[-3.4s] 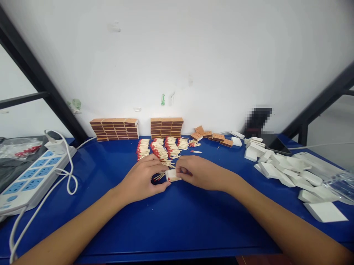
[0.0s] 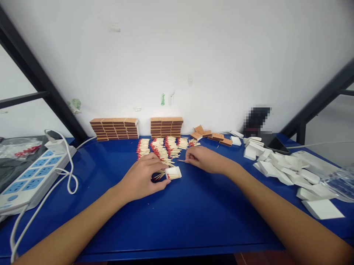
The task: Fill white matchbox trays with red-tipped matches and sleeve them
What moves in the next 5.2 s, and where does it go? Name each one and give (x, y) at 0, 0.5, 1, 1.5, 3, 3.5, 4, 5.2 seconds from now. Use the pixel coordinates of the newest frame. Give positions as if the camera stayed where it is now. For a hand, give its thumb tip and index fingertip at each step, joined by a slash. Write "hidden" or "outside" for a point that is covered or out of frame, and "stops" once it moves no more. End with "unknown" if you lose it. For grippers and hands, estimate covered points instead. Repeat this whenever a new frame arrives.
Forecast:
right hand: (187, 160)/(189, 163) (179, 157)/(181, 159) (177, 158)/(181, 160) (180, 163)/(183, 165) (182, 158)/(180, 160) (183, 157)/(184, 160) (177, 159)/(177, 162) (179, 160)/(175, 158)

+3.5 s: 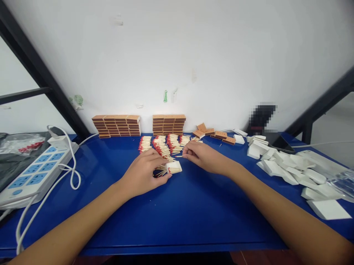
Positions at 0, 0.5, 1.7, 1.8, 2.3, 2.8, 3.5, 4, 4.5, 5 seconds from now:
white matchbox tray: (174, 168) (175, 168) (174, 169) (175, 169) (174, 167) (174, 166) (176, 170) (173, 164) (167, 156) (166, 154)
left hand: (169, 174)/(171, 165) (170, 175)/(172, 164) (170, 175)/(171, 166) (170, 175)/(171, 166) (170, 173)/(171, 164) (170, 172)/(171, 164) (172, 176)/(173, 167) (169, 170)/(169, 161) (165, 162)/(163, 154) (165, 159)/(161, 154)
right hand: (184, 155)/(185, 158) (179, 157)/(179, 160) (181, 158)/(176, 156) (181, 158)/(177, 157) (185, 154)/(185, 156) (179, 160)/(180, 163) (181, 154)/(180, 155) (179, 153)/(181, 156) (179, 158)/(181, 159) (183, 160)/(184, 163)

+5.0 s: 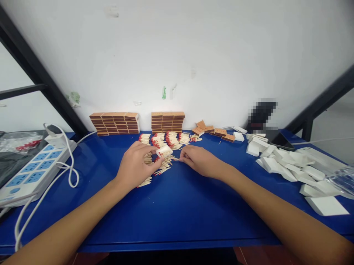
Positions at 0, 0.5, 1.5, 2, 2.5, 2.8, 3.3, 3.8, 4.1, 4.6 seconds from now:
white matchbox tray: (164, 152) (171, 161) (164, 151) (164, 150) (164, 151) (164, 152) (173, 164) (163, 150) (164, 151) (165, 152)
left hand: (164, 157)/(159, 151) (168, 165)/(168, 158) (164, 157)/(159, 151) (163, 155)/(159, 151) (163, 156)/(159, 151) (162, 157)/(159, 151) (168, 169)/(170, 161) (161, 155)/(158, 149) (162, 156)/(160, 151) (163, 157)/(159, 151)
right hand: (182, 158)/(183, 161) (177, 159)/(177, 162) (184, 154)/(186, 158) (179, 159)/(182, 162) (176, 163)/(180, 164) (184, 153)/(186, 156) (179, 160)/(180, 163) (178, 157)/(180, 158) (178, 160)/(179, 161) (184, 150)/(186, 152)

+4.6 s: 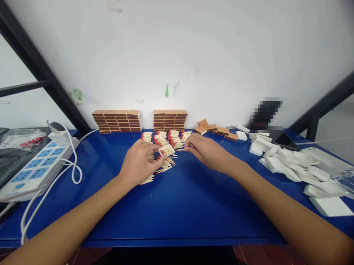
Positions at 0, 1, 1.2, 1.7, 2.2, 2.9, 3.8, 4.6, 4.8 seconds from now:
white matchbox tray: (167, 150) (168, 148) (167, 147) (168, 149) (168, 149) (168, 150) (173, 155) (167, 148) (167, 148)
left hand: (165, 155)/(162, 149) (165, 152)/(162, 147) (164, 153)/(162, 148) (165, 153)/(163, 147) (165, 153)/(163, 148) (166, 155)/(163, 149) (169, 160)/(168, 152) (165, 153)/(162, 148) (165, 153)/(162, 149)
right hand: (187, 148)/(188, 150) (178, 157)/(180, 159) (183, 156)/(184, 158) (181, 158)/(182, 160) (179, 162)/(182, 162) (188, 151)/(190, 154) (180, 151)/(180, 154) (180, 160)/(180, 163) (184, 159)/(185, 162)

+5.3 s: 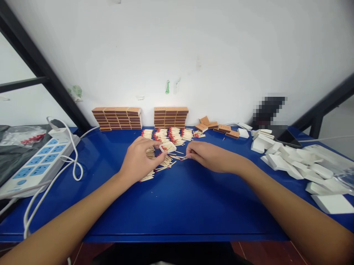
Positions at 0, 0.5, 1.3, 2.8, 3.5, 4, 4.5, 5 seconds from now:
white matchbox tray: (168, 147) (177, 159) (170, 148) (175, 154) (168, 146) stops
red-tipped match: (182, 158) (178, 151) hidden hidden hidden hidden hidden hidden
left hand: (166, 152)/(163, 147) (172, 163)/(173, 156) (167, 153)/(164, 148) (172, 160)/(171, 150) (166, 151)/(163, 146) stops
right hand: (188, 154)/(192, 159) (184, 150)/(188, 156) (183, 154)/(186, 155) (183, 152)/(184, 154) (181, 154)/(182, 153) (181, 157)/(183, 160) stops

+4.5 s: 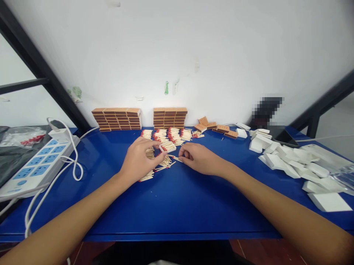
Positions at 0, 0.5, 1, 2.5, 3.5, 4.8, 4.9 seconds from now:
white matchbox tray: (168, 147) (168, 148) (168, 147) (175, 157) stops
left hand: (166, 152)/(163, 147) (166, 152)/(163, 147) (166, 152)/(162, 147) (171, 162)/(171, 152) stops

